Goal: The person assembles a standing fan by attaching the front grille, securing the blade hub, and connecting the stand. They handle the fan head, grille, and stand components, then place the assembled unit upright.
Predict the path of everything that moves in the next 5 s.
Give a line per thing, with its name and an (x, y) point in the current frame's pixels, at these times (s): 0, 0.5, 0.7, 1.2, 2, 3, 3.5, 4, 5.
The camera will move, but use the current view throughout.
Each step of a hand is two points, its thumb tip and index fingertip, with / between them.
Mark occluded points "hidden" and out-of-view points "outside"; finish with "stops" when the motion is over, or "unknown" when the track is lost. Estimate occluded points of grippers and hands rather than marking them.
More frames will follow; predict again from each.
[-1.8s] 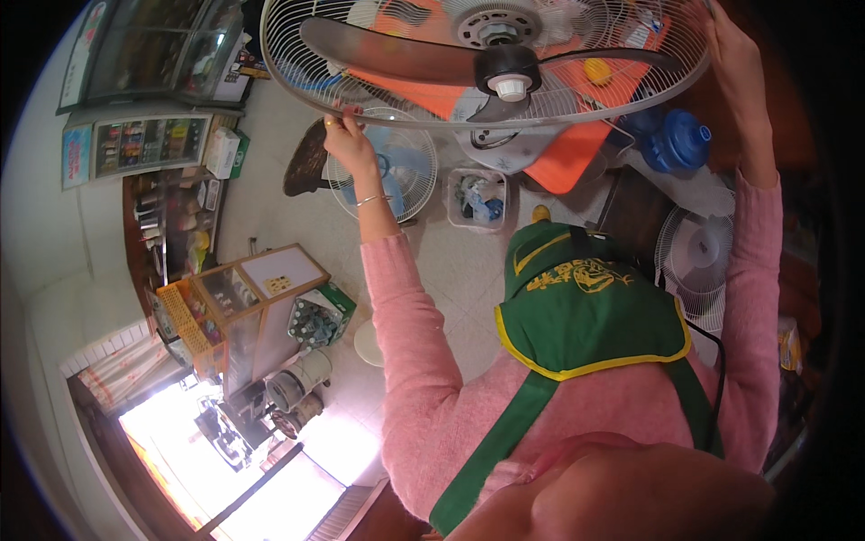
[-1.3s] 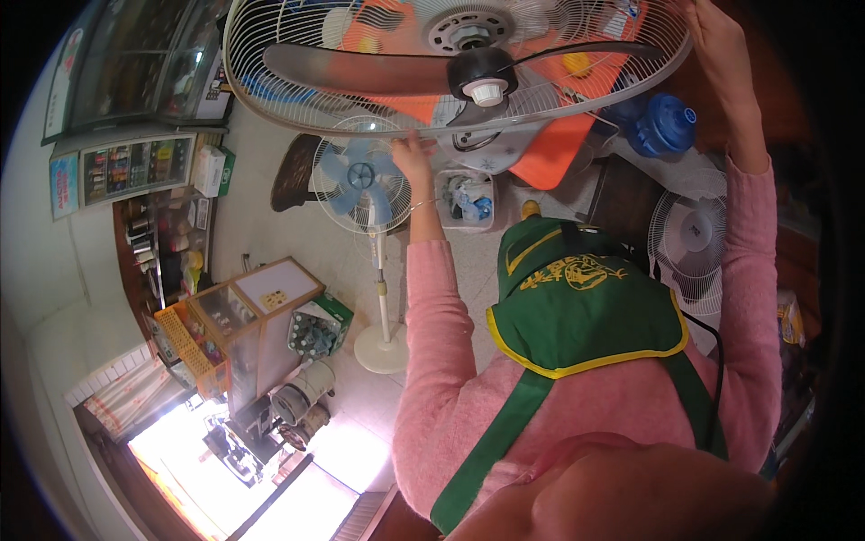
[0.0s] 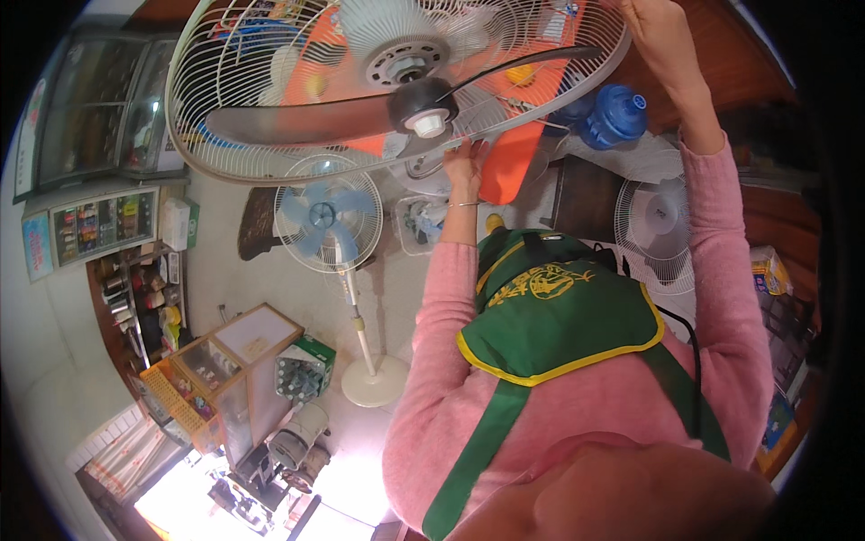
wire fan grille with grey rim: (399, 77) (398, 74) (399, 74) (398, 69) (404, 42) (399, 54) (402, 45) (445, 40) (507, 13)
left hand: (467, 137)/(461, 133) (493, 117)/(493, 119) (494, 119)/(494, 120) (492, 121)/(495, 123) (493, 122)/(494, 123) (267, 154)/(269, 149) (259, 158)/(234, 162) outside outside
right hand: outside outside outside outside (618, 3)/outside (622, 14)/outside (615, 16)/outside (617, 18)/outside (522, 108)/(521, 95)

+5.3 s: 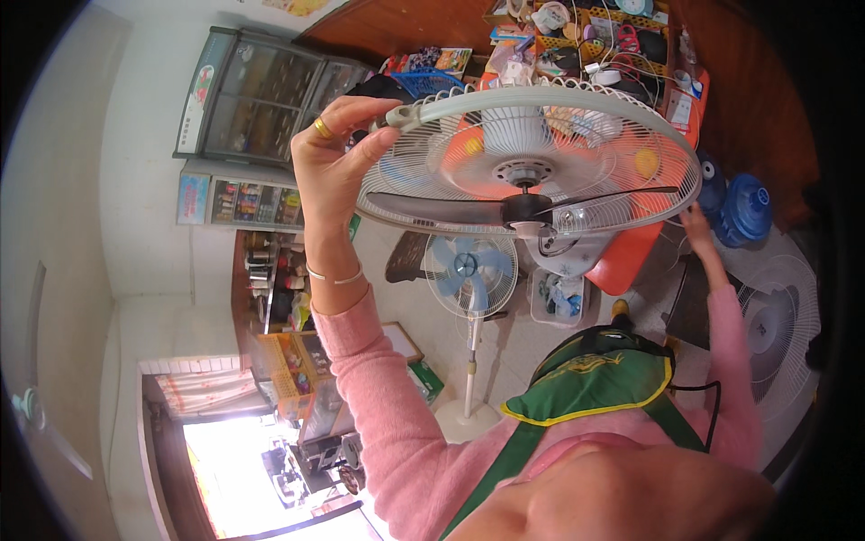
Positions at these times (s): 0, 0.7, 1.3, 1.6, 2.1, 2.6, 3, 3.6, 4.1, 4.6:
long screwdriver with dark handle: hidden (564, 73) (522, 79) (516, 73) (499, 71) (502, 75) (499, 68) (484, 73) (485, 81) (479, 73)
left hand: (401, 133)/(391, 104) (398, 129)/(391, 110) (387, 134)/(379, 110) (388, 130)/(381, 113) (385, 128)/(379, 111) (386, 122)/(380, 106) (387, 121)/(380, 104) (384, 126)/(372, 118) (382, 126)/(379, 113) (381, 123)/(378, 110)
right hand: (683, 211)/(685, 199) (655, 83)/(609, 36) (627, 75)/(576, 36) (627, 70)/(572, 35) (626, 45)/(600, 14) (613, 72)/(594, 31) (606, 55)/(594, 27) (604, 53)/(591, 25) (621, 71)/(586, 30) (586, 51)/(575, 34)

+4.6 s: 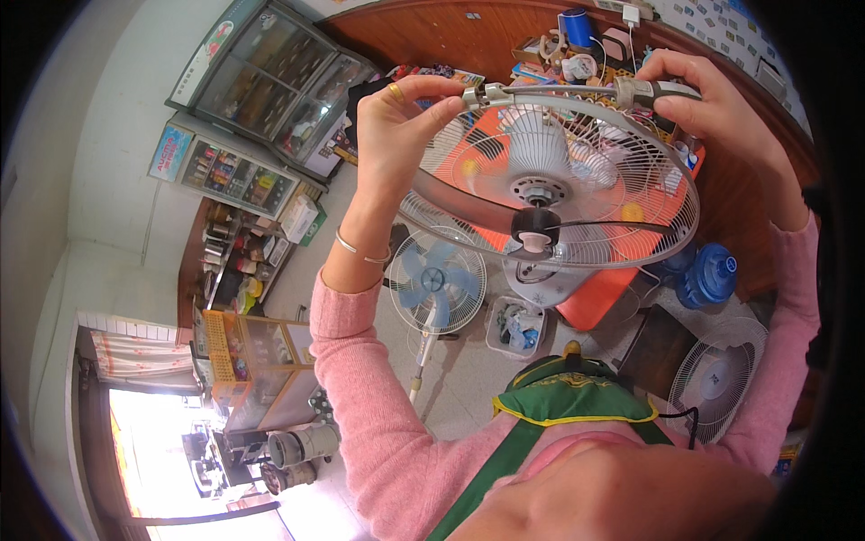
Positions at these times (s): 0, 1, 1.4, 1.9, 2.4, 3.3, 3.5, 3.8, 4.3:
long screwdriver with dark handle: (627, 92) (630, 84) (639, 98) (649, 76) (649, 95) (656, 106) (645, 100) (635, 100) (748, 128)
left hand: (462, 102)/(462, 90) (467, 103)/(465, 90) (477, 98)/(472, 84) (482, 99)/(476, 70) (485, 103)/(473, 66) (498, 105)/(487, 69) (519, 124)/(525, 82) (514, 124)/(504, 62) (492, 127)/(491, 79)
right hand: (658, 106)/(646, 91) (665, 96)/(646, 64) (663, 88)/(667, 100) (678, 91)/(665, 57) (679, 116)/(675, 85) (667, 82)/(667, 97) (651, 73)/(656, 97) (642, 76)/(648, 97) (723, 87)/(725, 110)

